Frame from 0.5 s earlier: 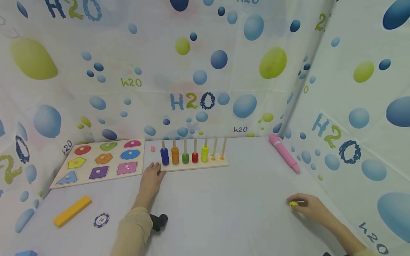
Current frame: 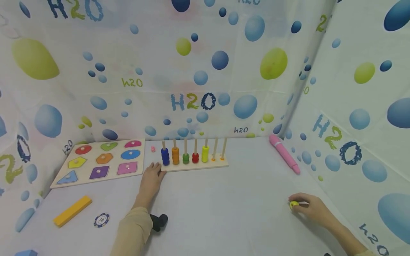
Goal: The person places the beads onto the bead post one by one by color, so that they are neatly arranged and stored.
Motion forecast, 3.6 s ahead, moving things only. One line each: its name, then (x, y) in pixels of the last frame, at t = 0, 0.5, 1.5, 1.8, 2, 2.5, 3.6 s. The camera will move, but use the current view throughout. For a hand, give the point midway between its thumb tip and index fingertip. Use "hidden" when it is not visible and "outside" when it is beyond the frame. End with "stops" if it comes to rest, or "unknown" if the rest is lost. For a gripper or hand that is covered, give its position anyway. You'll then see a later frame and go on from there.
yellow wooden bead: (294, 205) (279, 188) (216, 136) (208, 135) (207, 135) (206, 145) (206, 145)
right hand: (283, 202) (271, 185) (211, 134) (203, 133) stops

